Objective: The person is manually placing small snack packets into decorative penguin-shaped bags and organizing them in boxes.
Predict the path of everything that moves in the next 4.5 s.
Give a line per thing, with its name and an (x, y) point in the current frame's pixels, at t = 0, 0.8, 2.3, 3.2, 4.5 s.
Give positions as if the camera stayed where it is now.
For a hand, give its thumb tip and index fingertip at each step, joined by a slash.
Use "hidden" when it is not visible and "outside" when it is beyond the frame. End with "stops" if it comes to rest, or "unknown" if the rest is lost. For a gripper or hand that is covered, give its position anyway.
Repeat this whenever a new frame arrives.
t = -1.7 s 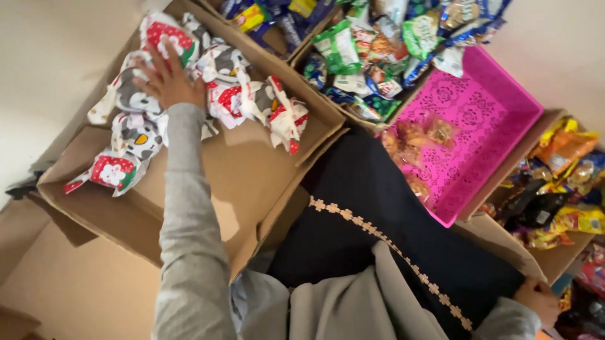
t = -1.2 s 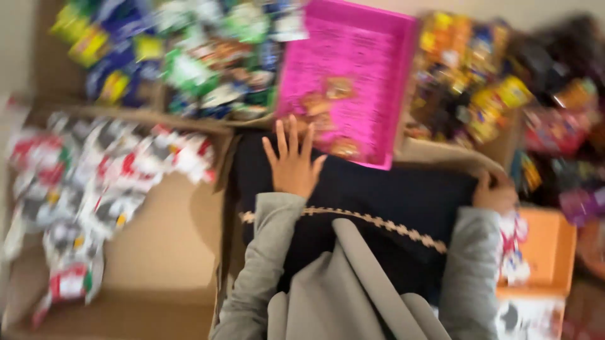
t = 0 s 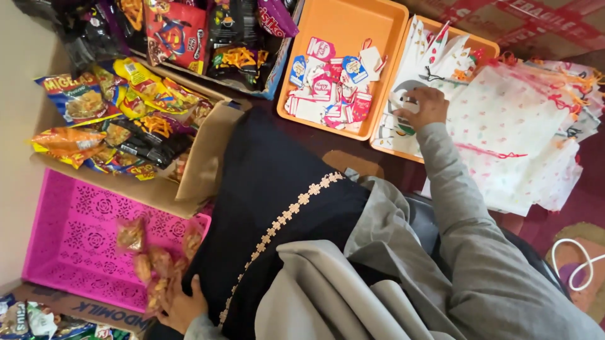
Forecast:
penguin gift bag: (410, 99) (330, 116) (178, 277) (199, 285) (184, 274)
left hand: (194, 276)/(175, 272) (211, 249)/(198, 239) (199, 281)/(186, 280) (176, 299)/(183, 290) (198, 272)/(187, 263)
right hand: (392, 113)/(407, 96) (362, 69)/(371, 66) (213, 267)/(197, 258) (217, 252)/(215, 247) (178, 251)/(165, 236)

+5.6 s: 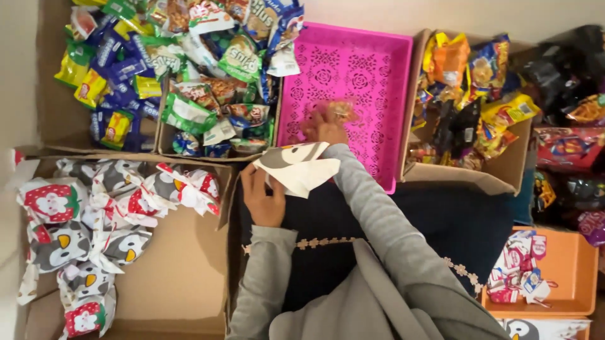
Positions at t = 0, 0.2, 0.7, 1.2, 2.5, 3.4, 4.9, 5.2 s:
penguin gift bag: (295, 163) (298, 162) (324, 175) (328, 222) (224, 157) (248, 156) (365, 209) (360, 229)
clear packet of brown snacks: (321, 128) (322, 136) (420, 197) (374, 228) (227, 168) hidden hidden hidden
blue Pilus snack packet: hidden hidden hidden hidden hidden (335, 172) (356, 207) (360, 232)
left hand: (270, 176)/(269, 164) (270, 174)/(270, 161) (297, 180)/(301, 163) (357, 240)/(374, 205) (238, 185)/(208, 177) (254, 180)/(229, 166) (344, 232)/(355, 203) (345, 236)/(351, 206)
right hand: (297, 131)/(304, 111) (321, 151)/(314, 141) (406, 201)/(468, 169) (367, 225)/(377, 222) (271, 144)/(260, 138) (331, 168)/(343, 158) (346, 224)/(344, 219) (365, 234)/(358, 227)

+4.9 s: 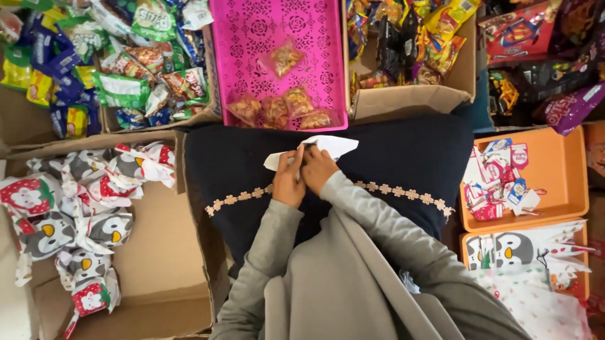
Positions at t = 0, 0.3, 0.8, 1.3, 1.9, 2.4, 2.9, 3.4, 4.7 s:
penguin gift bag: (317, 149) (308, 166) (296, 164) (219, 144) (88, 108) (82, 112) (187, 125) (312, 175) (310, 177)
blue Pilus snack packet: (310, 151) (307, 169) (269, 159) (222, 147) (82, 101) (77, 108) hidden hidden hidden
small dark blue candy packet: hidden hidden hidden hidden hidden (72, 96) (192, 132) (321, 182) (317, 170)
left hand: (300, 175)/(301, 144) (300, 178)/(297, 147) (291, 177)/(288, 146) (97, 151)/(79, 136) (103, 104)/(95, 94) (78, 89)/(77, 84) (204, 152)/(205, 143) (303, 169)/(274, 140) (301, 167)/(300, 159)
right hand: (303, 168)/(302, 165) (312, 169)/(304, 164) (300, 166)/(301, 161) (237, 139)/(224, 136) (99, 100)/(78, 86) (91, 102)/(76, 94) (214, 146)/(207, 127) (324, 176)/(322, 174) (316, 176)/(320, 177)

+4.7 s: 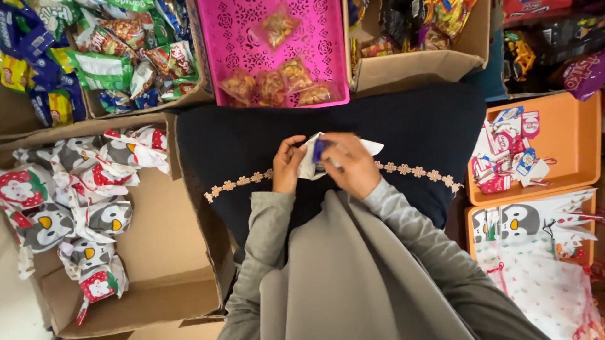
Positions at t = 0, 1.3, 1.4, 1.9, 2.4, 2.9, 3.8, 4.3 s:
penguin gift bag: (314, 158) (324, 143) (327, 144) (331, 140) (320, 136) (323, 146) (341, 197) (442, 187)
left hand: (304, 147)/(302, 139) (329, 153)/(299, 113) (332, 158)/(302, 111) (307, 137)/(312, 141) (318, 142)/(306, 116) (319, 142)/(314, 122) (345, 187)/(341, 180) (448, 183)/(446, 180)
right hand: (321, 157)/(325, 158) (346, 149)/(344, 136) (344, 142)/(342, 130) (344, 146)/(345, 124) (314, 148)/(316, 146) (315, 158)/(314, 157) (515, 114)/(513, 117) (486, 153)/(497, 144)

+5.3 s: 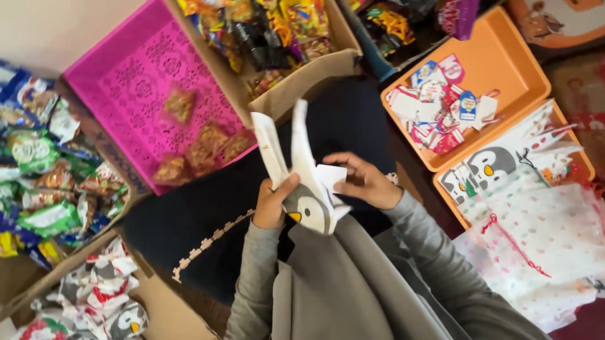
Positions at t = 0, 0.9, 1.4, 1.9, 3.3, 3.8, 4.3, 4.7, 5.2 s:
penguin gift bag: (306, 203) (229, 253) (234, 246) (230, 240) (198, 259) (203, 246) (204, 248) (180, 261) (185, 255)
paper gift tag: (330, 178) (259, 196) (267, 191) (257, 187) hidden (222, 191) (217, 202) hidden hidden
left hand: (301, 168)/(301, 181) (246, 209)/(254, 213) (245, 205)/(253, 211) (241, 205)/(246, 199) (224, 211)/(223, 205) (241, 219)/(237, 219) (227, 225)/(231, 221) (217, 216)/(216, 199) (217, 222)/(214, 226)
right hand: (332, 185)/(326, 156) (247, 184)/(240, 178) (259, 173)/(261, 161) (262, 173)/(259, 163) (226, 214)/(220, 213) (243, 185)/(247, 175) (247, 193)/(241, 189) (219, 220)/(206, 231) (220, 211)/(212, 216)

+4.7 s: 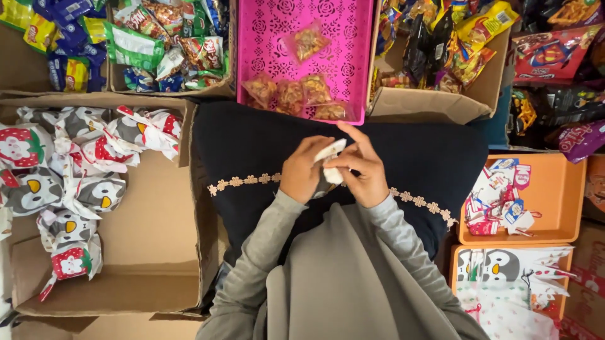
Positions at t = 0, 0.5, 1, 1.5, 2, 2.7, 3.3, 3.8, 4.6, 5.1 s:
penguin gift bag: (328, 170) (323, 169) (336, 174) (292, 169) (108, 213) (84, 125) (29, 129) hidden hidden hidden
penguin gift bag: (500, 266) (500, 266) (500, 266) (500, 266) (500, 266) (500, 266) (500, 266) (500, 266) (500, 266) (490, 208)
paper gift tag: hidden hidden hidden (321, 150) (121, 173) hidden hidden hidden hidden hidden
left hand: (321, 156)/(332, 141) (315, 161)/(317, 162) (334, 167)/(324, 173) (267, 163)/(269, 177) (87, 238)/(99, 246) (100, 118)/(74, 114) (230, 106)/(190, 86) (303, 121)/(298, 95) (305, 125)/(298, 101) (296, 124)/(295, 104)
right hand: (335, 160)/(325, 161) (327, 153)/(319, 153) (347, 151)/(340, 141) (422, 116)/(425, 108) (457, 111)/(470, 115) (469, 112)/(480, 115) (454, 112)/(467, 116) (504, 148)/(502, 149) (513, 262)/(530, 267) (507, 211)/(515, 208)

